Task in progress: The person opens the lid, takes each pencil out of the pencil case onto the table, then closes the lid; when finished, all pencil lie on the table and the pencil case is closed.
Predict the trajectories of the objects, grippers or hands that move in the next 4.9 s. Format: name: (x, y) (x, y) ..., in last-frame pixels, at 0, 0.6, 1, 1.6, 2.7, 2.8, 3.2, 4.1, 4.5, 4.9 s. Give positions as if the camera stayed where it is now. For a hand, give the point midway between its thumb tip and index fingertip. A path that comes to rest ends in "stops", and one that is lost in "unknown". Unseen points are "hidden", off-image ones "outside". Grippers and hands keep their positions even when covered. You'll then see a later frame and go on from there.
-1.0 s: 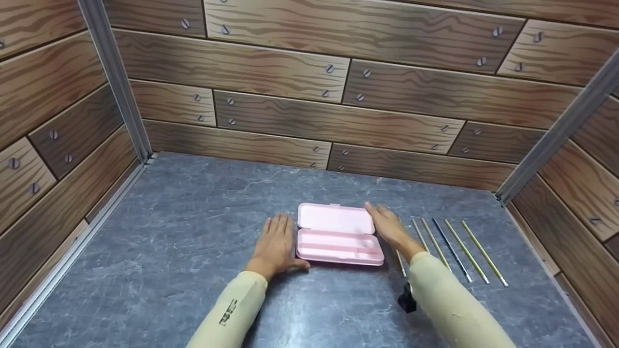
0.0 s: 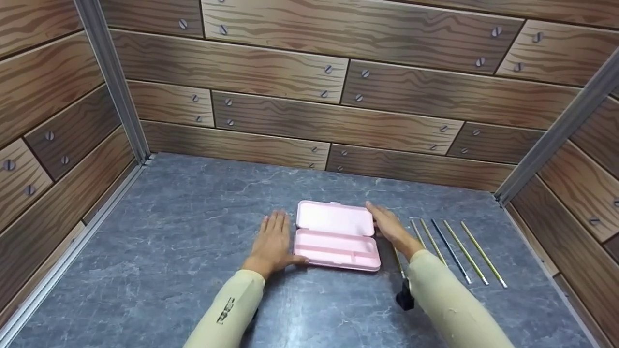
pink pencil case: (336, 236) (335, 235) (334, 236) (332, 239) (331, 240) (331, 240) (332, 245) (331, 254) stops
left hand: (308, 240) (306, 244) (306, 241) (286, 229) (287, 234) (287, 234) (288, 236) (290, 243) (290, 245) unknown
right hand: (375, 210) (381, 208) (379, 207) (378, 217) (378, 219) (378, 220) (380, 228) (371, 262) (369, 269) (368, 273)

